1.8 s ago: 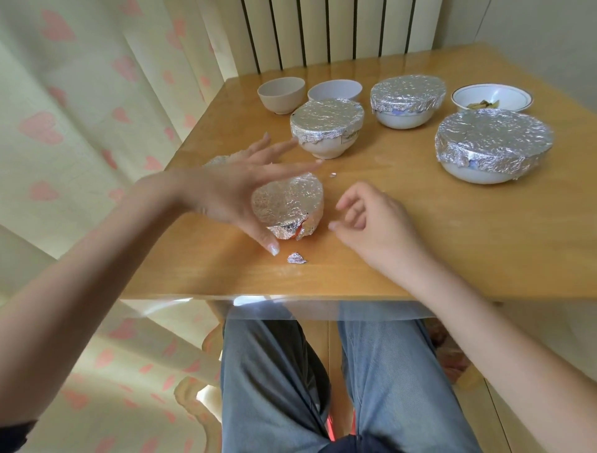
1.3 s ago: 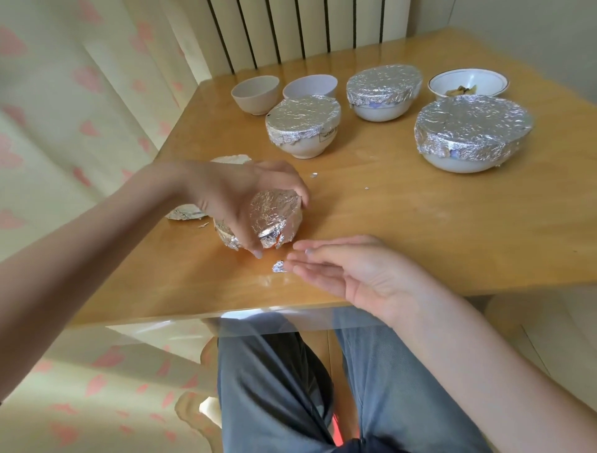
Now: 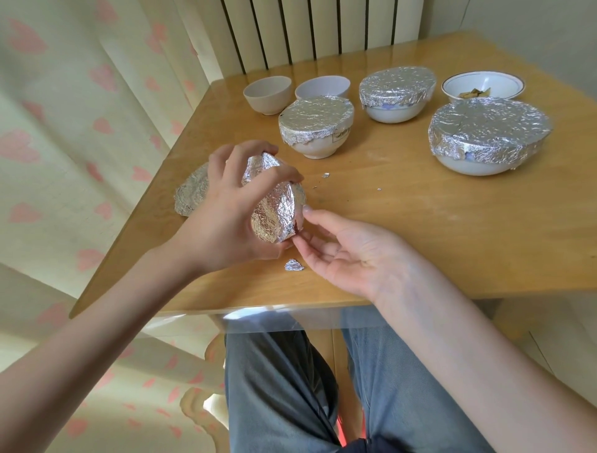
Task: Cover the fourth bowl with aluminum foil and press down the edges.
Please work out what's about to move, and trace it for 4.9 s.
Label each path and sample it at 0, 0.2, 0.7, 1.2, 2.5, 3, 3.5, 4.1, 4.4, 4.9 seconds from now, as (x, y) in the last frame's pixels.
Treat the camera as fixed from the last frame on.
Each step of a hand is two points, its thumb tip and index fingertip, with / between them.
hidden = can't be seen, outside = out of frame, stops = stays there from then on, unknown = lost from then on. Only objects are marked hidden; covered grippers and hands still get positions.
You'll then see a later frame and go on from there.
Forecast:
foil-covered orange bowl: (273, 201) (274, 201) (281, 194) (286, 195) (288, 216) (283, 214) (280, 211) (287, 212) (287, 213) (273, 213)
left hand: (294, 240)/(298, 177) (296, 239)/(298, 177) (302, 238)/(308, 170) (302, 236)/(328, 172) (279, 259)/(340, 205) (279, 250)/(319, 189) (277, 252)/(323, 198) (286, 255)/(330, 206) (286, 253)/(330, 206) (303, 247)/(318, 192)
right hand: (295, 214)/(303, 219) (296, 215)/(303, 220) (307, 203)/(311, 209) (311, 201)/(315, 203) (309, 230)/(349, 223) (304, 223)/(322, 222) (344, 202)/(342, 198) (329, 233)/(312, 212) (331, 242)/(317, 246) (330, 221)/(325, 202)

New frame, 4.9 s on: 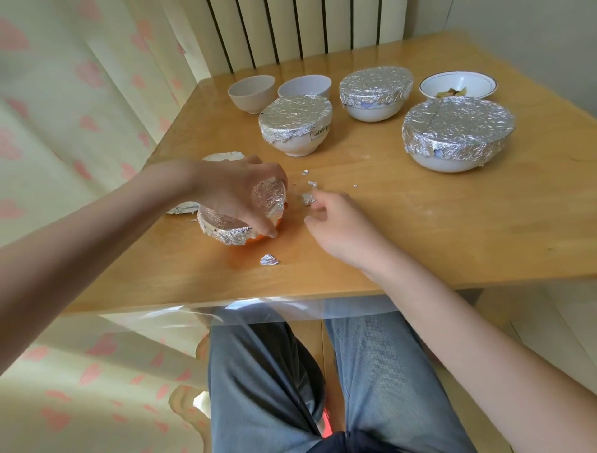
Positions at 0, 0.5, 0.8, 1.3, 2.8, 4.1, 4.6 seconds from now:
left hand: (277, 241)/(294, 188) (247, 257)/(302, 204) (246, 257)/(302, 199) (249, 260)/(299, 200) (249, 260)/(295, 208) (253, 257)/(298, 214) (249, 268)/(296, 161)
right hand: (305, 216)/(302, 199) (264, 223)/(290, 209) (267, 223)/(290, 208) (267, 219)/(282, 193) (252, 229)/(278, 219) (268, 223)/(294, 202) (274, 234)/(296, 218)

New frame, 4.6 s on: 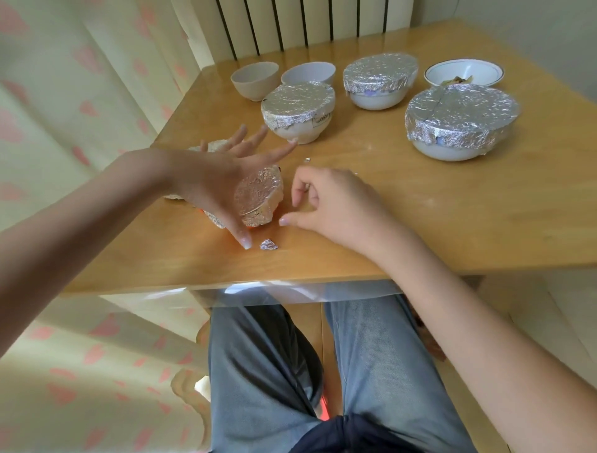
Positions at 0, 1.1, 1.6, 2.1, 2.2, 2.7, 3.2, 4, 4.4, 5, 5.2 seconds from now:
foil-covered orange bowl: (252, 196) (251, 199) (250, 198) (255, 190) (255, 190) (246, 191) (243, 192) (241, 191) (239, 194) (250, 197) (250, 197)
left hand: (249, 252)/(298, 146) (250, 247)/(294, 188) (243, 254)/(294, 154) (269, 228)/(284, 151) (269, 230)/(284, 150) (255, 233)/(247, 141) (225, 184)/(198, 131) (175, 174)/(209, 166) (181, 161)/(182, 143) (246, 234)/(281, 165) (247, 234)/(280, 167)
right hand: (274, 219)/(296, 204) (262, 218)/(294, 190) (298, 211)/(303, 181) (289, 232)/(269, 202) (295, 224)/(279, 192) (263, 153)/(261, 165) (281, 131)/(275, 149) (246, 131)/(242, 159) (295, 133)/(289, 151) (254, 218)/(274, 212) (246, 220)/(274, 214)

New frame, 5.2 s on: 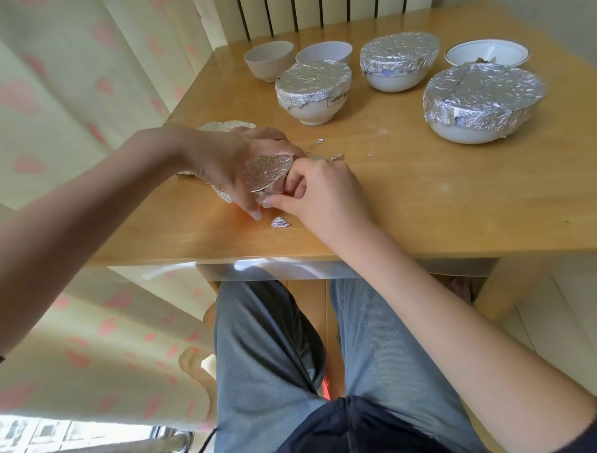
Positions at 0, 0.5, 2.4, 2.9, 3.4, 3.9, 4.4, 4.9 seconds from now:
right hand: (258, 197)/(286, 192) (260, 196)/(291, 179) (279, 199)/(289, 151) (262, 206)/(280, 128) (310, 154)/(310, 141) (263, 117)/(256, 137) (291, 100)/(276, 114) (261, 126)/(252, 130)

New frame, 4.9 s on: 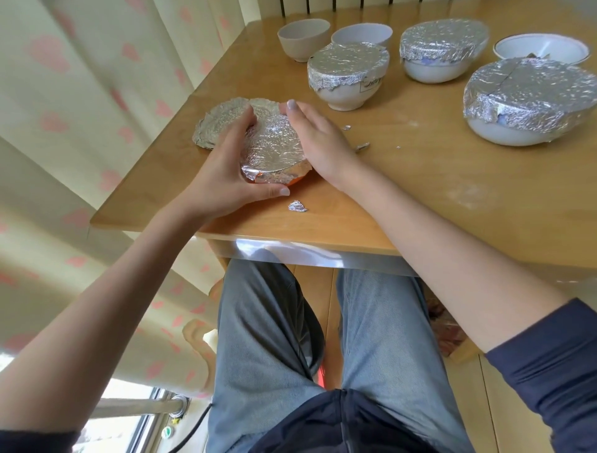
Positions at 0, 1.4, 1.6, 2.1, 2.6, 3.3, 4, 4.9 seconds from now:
foil-covered orange bowl: (275, 149) (287, 154) (288, 153) (289, 153) (290, 154) (293, 151) (288, 156) (288, 158)
left hand: (292, 188)/(251, 111) (294, 193)/(329, 136) (291, 194)/(331, 139) (291, 194)/(336, 140) (292, 194)/(337, 142) (297, 189)/(335, 136) (289, 196)/(338, 142) (278, 204)/(335, 137)
right hand: (289, 104)/(279, 108) (291, 174)/(316, 166) (301, 167)/(315, 164) (305, 155)/(338, 150) (307, 151)/(333, 138) (310, 185)/(336, 167) (311, 165)/(337, 152) (284, 196)/(332, 180)

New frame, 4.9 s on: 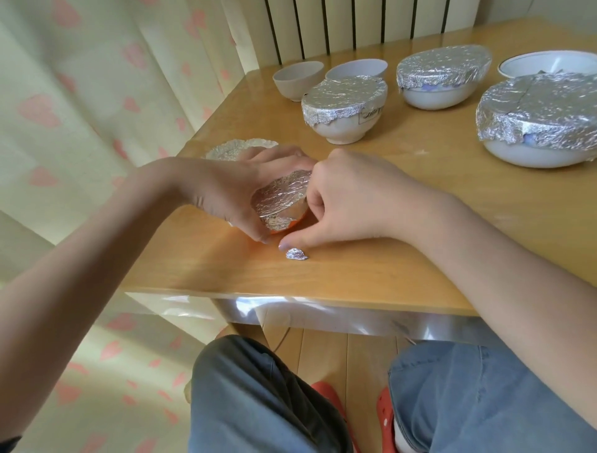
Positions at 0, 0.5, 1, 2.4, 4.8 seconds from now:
foil-covered orange bowl: (279, 201) (280, 199) (280, 196) (283, 196) (267, 193)
left hand: (271, 254)/(334, 173) (275, 248)/(332, 177) (272, 247)/(332, 171) (277, 242)/(327, 175) (237, 147)/(222, 94)
right hand: (277, 244)/(334, 222) (276, 220)/(323, 226) (276, 225)/(331, 226) (270, 231)/(329, 213) (331, 199)/(339, 200)

